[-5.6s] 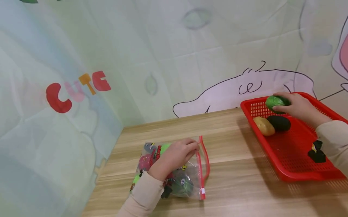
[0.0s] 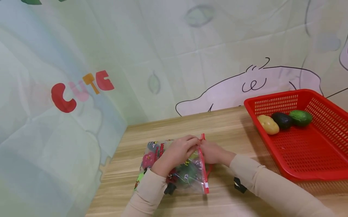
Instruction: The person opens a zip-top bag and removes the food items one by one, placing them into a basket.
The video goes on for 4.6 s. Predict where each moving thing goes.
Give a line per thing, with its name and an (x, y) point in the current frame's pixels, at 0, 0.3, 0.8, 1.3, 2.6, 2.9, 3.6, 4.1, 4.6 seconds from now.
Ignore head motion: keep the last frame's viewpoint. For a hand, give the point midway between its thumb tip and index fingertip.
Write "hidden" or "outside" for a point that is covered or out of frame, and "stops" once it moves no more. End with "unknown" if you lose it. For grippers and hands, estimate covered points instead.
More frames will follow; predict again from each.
yellow-green pear: (193, 156) (196, 156) (201, 155) (208, 152) (274, 116) (281, 135) (279, 140) stops
right hand: (187, 150) (191, 152) (192, 153) (197, 150) (259, 115) (264, 133) (260, 134) (248, 125) (220, 130)

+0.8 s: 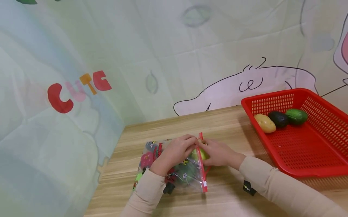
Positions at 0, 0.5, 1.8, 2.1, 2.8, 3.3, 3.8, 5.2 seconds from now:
yellow-green pear: (200, 154) (206, 151) (270, 115) (277, 133) (276, 138) stops
right hand: (191, 152) (195, 149) (256, 114) (261, 131) (258, 133) (246, 124) (218, 130) unknown

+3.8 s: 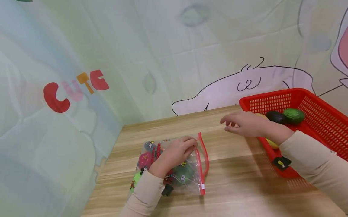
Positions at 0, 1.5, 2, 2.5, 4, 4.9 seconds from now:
small striped watermelon: hidden hidden hidden (193, 158) (269, 111) hidden

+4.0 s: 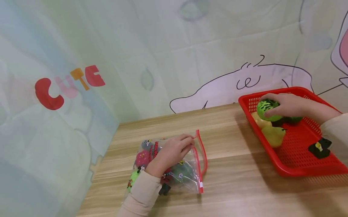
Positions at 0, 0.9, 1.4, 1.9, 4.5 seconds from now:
small striped watermelon: (270, 110) hidden hidden (289, 127) (289, 127)

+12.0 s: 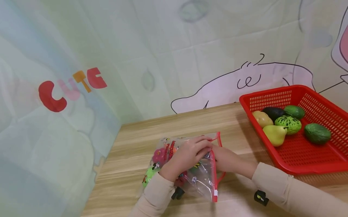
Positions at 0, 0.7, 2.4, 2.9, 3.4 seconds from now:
long dark eggplant: (206, 156) (236, 152) hidden (300, 150) (300, 150)
right hand: (198, 151) (230, 152) unknown

